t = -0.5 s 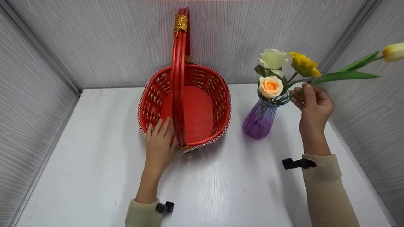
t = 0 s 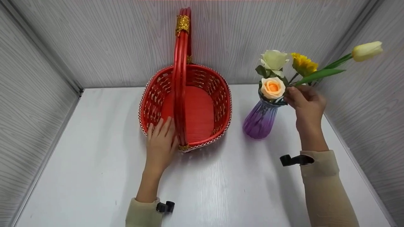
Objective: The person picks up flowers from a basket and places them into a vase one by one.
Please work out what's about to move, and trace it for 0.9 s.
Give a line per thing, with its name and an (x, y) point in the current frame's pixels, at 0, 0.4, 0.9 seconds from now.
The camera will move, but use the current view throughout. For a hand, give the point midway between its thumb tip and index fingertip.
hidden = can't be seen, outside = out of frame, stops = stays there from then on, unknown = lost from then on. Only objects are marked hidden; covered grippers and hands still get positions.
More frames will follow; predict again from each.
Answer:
pale yellow tulip with green leaves: (330, 68) (324, 66) (303, 86)
right hand: (290, 83) (287, 84) (281, 96)

